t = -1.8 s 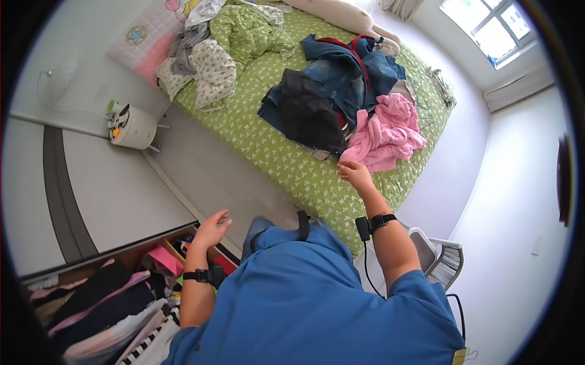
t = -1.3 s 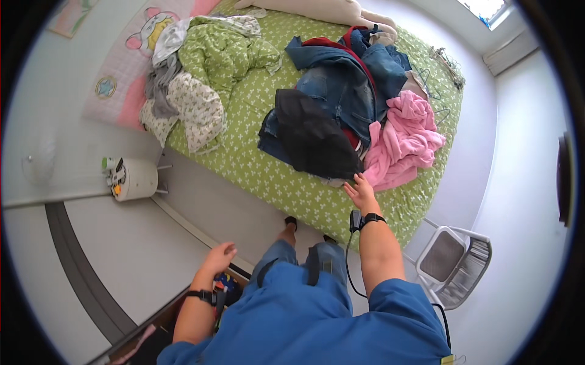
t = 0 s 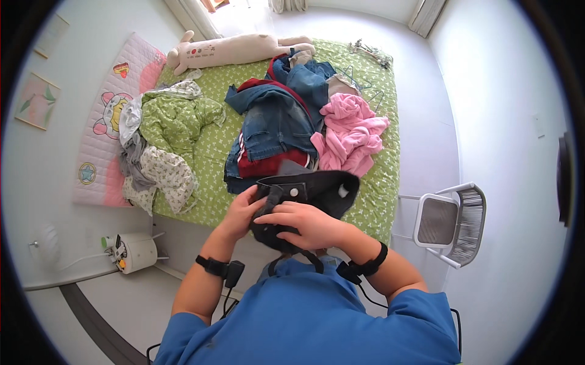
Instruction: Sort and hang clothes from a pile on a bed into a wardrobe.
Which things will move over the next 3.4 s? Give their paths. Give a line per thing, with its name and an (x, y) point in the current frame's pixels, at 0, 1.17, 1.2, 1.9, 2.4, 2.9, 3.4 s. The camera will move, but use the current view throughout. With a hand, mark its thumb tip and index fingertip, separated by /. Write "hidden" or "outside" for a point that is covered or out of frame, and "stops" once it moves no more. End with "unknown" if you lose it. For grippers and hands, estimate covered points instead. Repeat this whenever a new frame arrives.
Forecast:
black denim garment: (306, 196) (267, 180) (266, 179) (228, 171) stops
pink fleece robe: (350, 133) (341, 165) (341, 170) (352, 193) (314, 184) (304, 192) (311, 177)
left hand: (267, 199)/(273, 188) (265, 200)/(259, 194) (266, 197)/(260, 191) (295, 199)/(294, 188) (266, 190)/(273, 172) (284, 217)/(283, 164) (276, 167)/(273, 145)
right hand: (288, 233)/(261, 222) (341, 220)/(349, 217) (347, 228)/(356, 224) (387, 201)/(407, 201) (320, 188)/(310, 143) (299, 230)/(292, 184) (282, 155)/(274, 136)

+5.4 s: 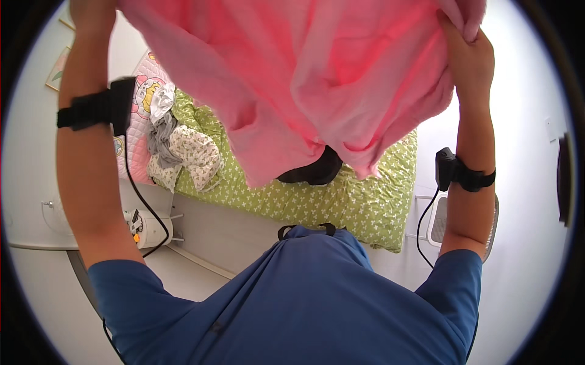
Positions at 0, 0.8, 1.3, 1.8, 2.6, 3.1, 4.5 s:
pink fleece robe: (306, 78) (327, 145) (329, 150) (327, 158) (327, 154) (328, 145) (292, 157)
purple hanger: hidden hidden (384, 116) (386, 116) (381, 125) (362, 102) (308, 117)
right hand: (431, 23)/(433, 24) (374, 172)/(371, 173) (378, 162)/(389, 157) (374, 136)/(374, 138) (378, 160)/(376, 155) (391, 146)/(389, 140) (364, 159)/(355, 155)

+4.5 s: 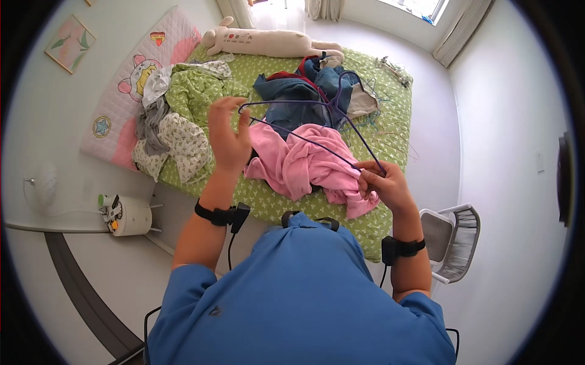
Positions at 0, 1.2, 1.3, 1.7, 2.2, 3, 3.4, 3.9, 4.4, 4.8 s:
purple hanger: (315, 123) (306, 130) (308, 130) (314, 131) (313, 130) (330, 118) (325, 124) (327, 128) (322, 134) (340, 147)
left hand: (248, 110)/(247, 105) (323, 172)/(295, 169) (323, 175)/(295, 171) (314, 165)/(296, 156) (309, 158)/(287, 152) (249, 103)/(254, 97) (244, 104)/(261, 106) (254, 112)/(267, 113) (246, 110)/(259, 109) (267, 132)/(276, 131)
right hand: (364, 172)/(355, 166) (360, 170)/(359, 173) (360, 172)/(360, 174) (365, 173)/(364, 174) (370, 166)/(369, 167) (392, 151)/(380, 163) (392, 150)/(378, 162) (387, 145)/(374, 152) (375, 161)/(362, 158) (372, 143)/(357, 129)

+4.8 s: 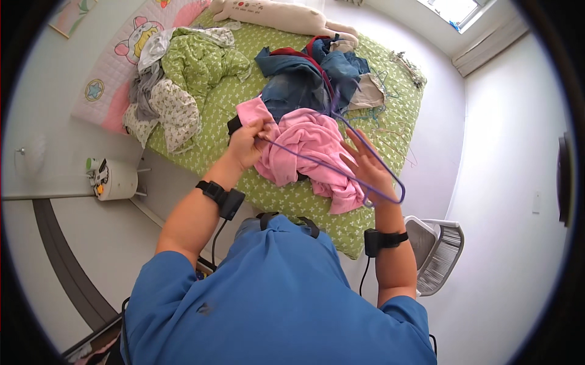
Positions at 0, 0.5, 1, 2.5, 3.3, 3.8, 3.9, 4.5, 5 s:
pink fleece robe: (306, 148) (306, 148) (307, 146) (280, 127) (283, 112) (282, 124) (276, 138) (267, 118) (265, 120)
purple hanger: (334, 146) (360, 154) (362, 169) (323, 131) (354, 92) (334, 94) (325, 100) (300, 81) (217, 82)
left hand: (256, 117)/(267, 117) (317, 169)/(323, 179) (288, 159)/(279, 154) (213, 103)/(215, 91) (225, 62)/(218, 57) (266, 86)/(260, 54) (288, 107)/(290, 78) (255, 84)/(258, 63) (182, 92)/(184, 75)
right hand: (369, 152)/(355, 131) (368, 142)/(355, 146) (364, 177)/(363, 172) (331, 123)/(330, 122) (363, 78)/(374, 85) (329, 90)/(337, 97) (317, 100)/(329, 105) (320, 149)/(332, 129) (368, 99)/(364, 89)

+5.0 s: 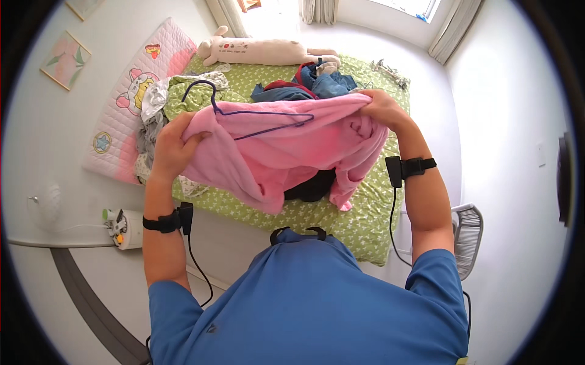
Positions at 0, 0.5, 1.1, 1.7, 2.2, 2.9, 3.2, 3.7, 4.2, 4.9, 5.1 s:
pink fleece robe: (279, 146) (288, 136) (293, 123) (269, 146) (283, 109) (304, 38) (256, 91) (167, 282) (188, 340) (175, 349) (170, 350)
purple hanger: (233, 120) (286, 110) (270, 102) (286, 116) (353, 26) hidden outside (92, 268) (155, 364) (150, 334) (150, 339)
left hand: (203, 132)/(204, 117) (253, 124)/(251, 110) (248, 125)/(246, 112) (263, 135)/(262, 117) (262, 106)/(195, 74) (349, 118)/(329, 81) (276, 172)/(261, 147) (235, 302)/(216, 281) (216, 330)/(205, 322) outside unknown
right hand: (359, 111)/(353, 103) (351, 89)/(339, 73) (334, 159)/(332, 144) (298, 132)/(290, 91) (328, 41)/(318, 25) outside outside (121, 290)/(101, 274) outside (159, 336)/(155, 343) (157, 340)/(154, 347)

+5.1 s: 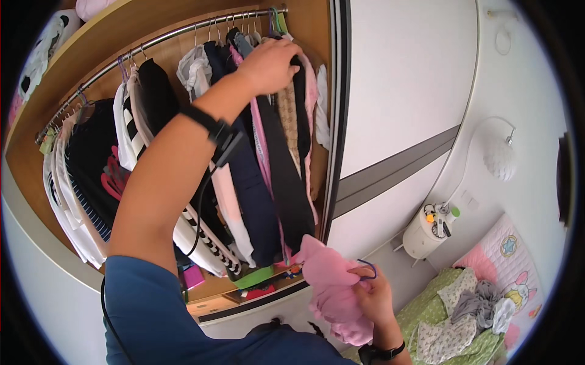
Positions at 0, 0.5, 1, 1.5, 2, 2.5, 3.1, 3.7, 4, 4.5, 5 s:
pink fleece robe: (336, 290) (338, 282) (330, 285) (334, 274) (330, 195) (315, 123) (327, 133) (306, 122) (309, 126) (289, 103) (289, 113)
purple hanger: (364, 276) (371, 277) (365, 273) (381, 256) (360, 88) outside (311, 9) (275, 0) (279, 14) (261, 26) (261, 26)
bunch of assorted clothes on hangers: (270, 151) (278, 147) (250, 152) (198, 177) (221, 184) (228, 161) (222, 164) (223, 162) (225, 153) (211, 147) (219, 149)
left hand: (294, 67)/(298, 52) (319, 64)/(303, 52) (274, 70)/(264, 59) (202, 81)/(205, 67) (234, 96)/(222, 80) (239, 100)/(232, 82) (223, 102)/(221, 87) (230, 104)/(228, 86) (234, 107)/(238, 84) (186, 78)/(184, 61) (223, 78)/(221, 69)
right hand: (356, 285)/(352, 272) (362, 285)/(360, 274) (357, 281)/(354, 270) (371, 266)/(366, 254) (351, 103)/(343, 96) (286, 10)/(291, 9) (312, 23)/(319, 23) (273, 14)/(282, 11) (273, 27)/(283, 22) (266, 49)/(278, 38) (272, 46)/(276, 34)

